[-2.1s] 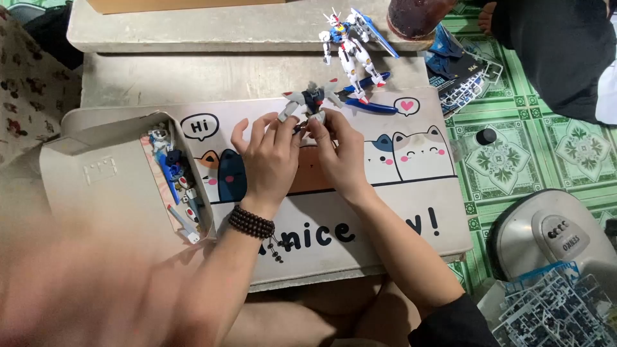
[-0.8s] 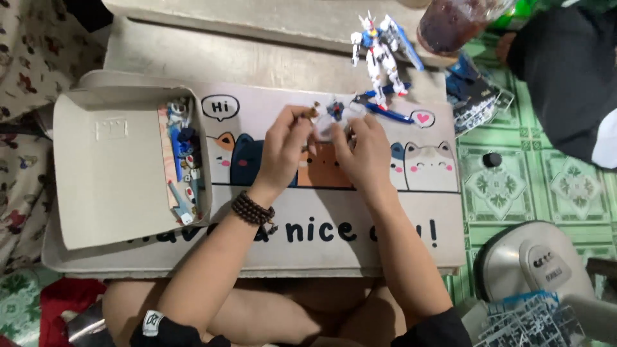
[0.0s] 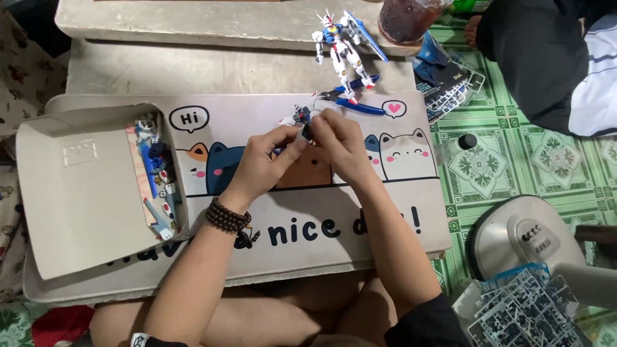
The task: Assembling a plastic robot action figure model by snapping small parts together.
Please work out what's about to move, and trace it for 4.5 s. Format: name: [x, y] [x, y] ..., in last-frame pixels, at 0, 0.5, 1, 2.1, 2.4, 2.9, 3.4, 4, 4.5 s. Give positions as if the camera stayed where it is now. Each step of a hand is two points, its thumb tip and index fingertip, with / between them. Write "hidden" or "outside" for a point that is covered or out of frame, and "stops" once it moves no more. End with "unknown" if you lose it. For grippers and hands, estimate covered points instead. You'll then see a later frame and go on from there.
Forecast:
white robot leg piece: hidden hidden hidden hidden hidden hidden [302, 156] [298, 150] [288, 138]
left hand: [307, 143]/[309, 140] [305, 134]/[311, 139] [292, 138]/[289, 129] [297, 143]/[293, 151] [294, 139]/[286, 162] [291, 144]/[287, 166] [299, 147]/[291, 173] [292, 139]/[291, 168] [285, 123]/[283, 161]
right hand: [314, 119]/[318, 144] [336, 111]/[329, 133] [306, 128]/[300, 119] [305, 144]/[287, 135] [295, 152]/[286, 138] [295, 166]/[301, 145] [294, 173]/[305, 155] [293, 164]/[309, 160] [294, 146]/[294, 133]

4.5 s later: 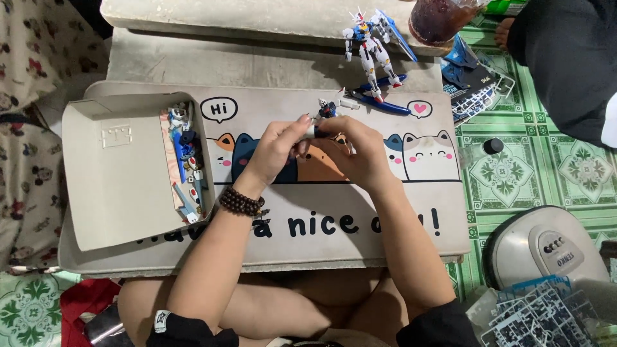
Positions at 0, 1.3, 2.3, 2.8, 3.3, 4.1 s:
white robot leg piece: [312, 129] [318, 125] [299, 109] [307, 115] [314, 112] [310, 120]
small gold and dark joint piece: hidden hidden [307, 137] [328, 118] [329, 116] [331, 113]
left hand: [310, 114]/[305, 153] [319, 133]/[308, 132] [295, 111]/[312, 108] [312, 121]/[311, 108] [318, 120]/[313, 133] [298, 110]/[302, 120]
right hand: [317, 138]/[319, 125] [331, 126]/[325, 120] [323, 140]/[326, 142] [328, 125]/[326, 108] [328, 129]/[317, 116] [329, 120]/[327, 96]

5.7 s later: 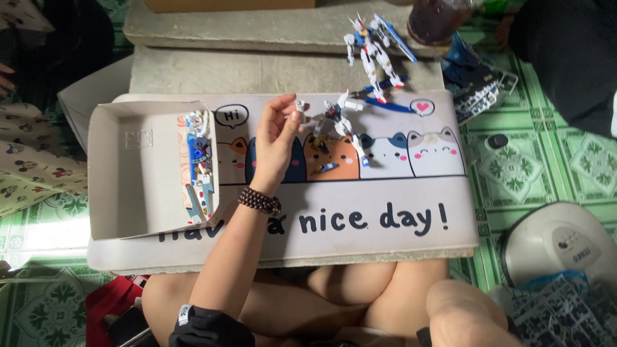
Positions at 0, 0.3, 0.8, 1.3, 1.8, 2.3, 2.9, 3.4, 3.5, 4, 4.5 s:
white robot leg piece: [302, 107] [305, 100] [314, 118] [321, 126] [319, 129] [318, 128] [321, 133] [322, 137] [322, 138] [328, 149] [335, 160]
left hand: [295, 113]/[294, 98] [300, 105]/[301, 90] [319, 126]/[318, 108] [322, 141]/[322, 113] [320, 145]/[320, 117] [321, 141]/[319, 115] [318, 149]/[319, 117] [322, 152]/[319, 123] [324, 151]/[319, 123] [325, 162]/[326, 133] [335, 172]/[328, 157]
right hand: [448, 312]/[459, 330] [330, 119]/[325, 102] [320, 136]/[313, 111] [326, 138]/[319, 116] [325, 146]/[318, 116] [322, 144]/[314, 113] [324, 142]/[317, 116] [329, 150]/[319, 123] [328, 150]/[320, 121] [332, 162]/[331, 132] [336, 178]/[340, 148]

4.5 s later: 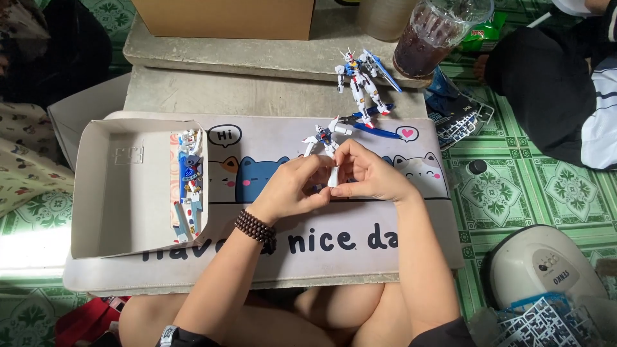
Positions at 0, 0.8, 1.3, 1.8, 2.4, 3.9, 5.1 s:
white robot leg piece: [334, 177] [339, 180] [334, 175] [324, 158] stops
left hand: [334, 189]/[327, 174] [341, 196]/[325, 182] [338, 191]/[329, 168] [329, 173]/[320, 151] [314, 156]/[319, 148] [317, 165]/[317, 141] [320, 171]/[320, 145]
right hand: [333, 195]/[339, 166] [336, 199]/[340, 170] [335, 194]/[336, 164] [329, 176]/[325, 143] [323, 160]/[314, 147] [327, 163]/[316, 140] [327, 172]/[318, 139]

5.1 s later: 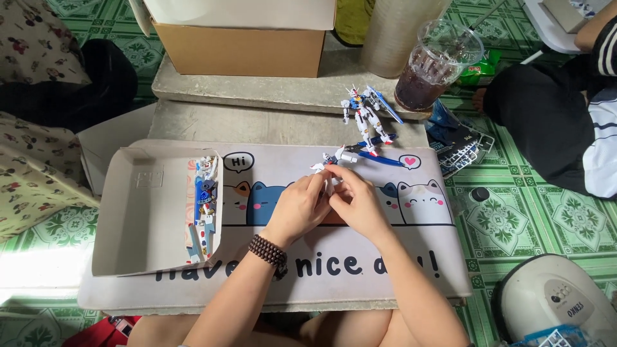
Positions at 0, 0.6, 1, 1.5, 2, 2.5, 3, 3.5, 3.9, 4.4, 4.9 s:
partly assembled white robot figure: [333, 160] [333, 160] [333, 160] [338, 167] [343, 168] [336, 162] [342, 183] [346, 193] [344, 196] [364, 217] [364, 217]
white robot leg piece: [331, 185] [331, 185] [328, 187] [307, 172] [302, 173] hidden hidden hidden hidden hidden hidden
small white robot arm piece: hidden hidden hidden hidden hidden hidden hidden hidden [356, 160] [353, 166] [342, 173]
left hand: [328, 196]/[329, 173] [332, 199]/[325, 181] [328, 203]/[328, 179] [312, 187]/[312, 158] [306, 183]/[309, 163] [319, 169]/[322, 152] [328, 179]/[327, 191] [321, 173]/[327, 182] [315, 168]/[326, 176] [326, 172]/[330, 161] [338, 179]/[334, 168]
right hand: [335, 197]/[326, 167] [335, 199]/[326, 167] [334, 202]/[328, 169] [343, 183]/[344, 167] [346, 183]/[352, 154] [338, 179]/[357, 153] [341, 178]/[340, 171] [348, 174]/[349, 173] [359, 162]/[354, 156] [360, 163]/[350, 152] [354, 168]/[352, 165]

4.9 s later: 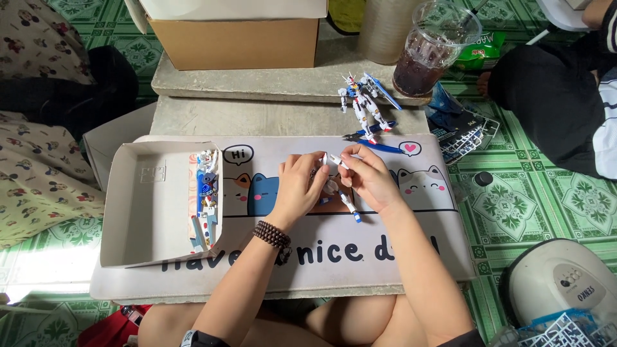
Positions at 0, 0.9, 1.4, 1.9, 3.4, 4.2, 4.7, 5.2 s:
partly assembled white robot figure: [333, 187] [333, 187] [333, 187] [333, 187] [344, 165] [361, 161] [346, 167] [342, 179]
small white robot arm piece: [335, 160] [331, 172] [335, 176] [331, 166] hidden hidden hidden hidden
left hand: [329, 166]/[326, 155] [334, 184]/[327, 184] [326, 182]/[320, 185] [304, 162]/[302, 158] [303, 163]/[298, 167] [323, 174]/[315, 184] [316, 169]/[315, 141] [326, 172]/[326, 169]
right hand: [346, 155]/[344, 152] [331, 172]/[332, 194] [351, 160]/[350, 177] [326, 171]/[325, 163] [334, 170]/[339, 151] [354, 150]/[357, 147] [330, 164]/[344, 150] [328, 166]/[323, 163]

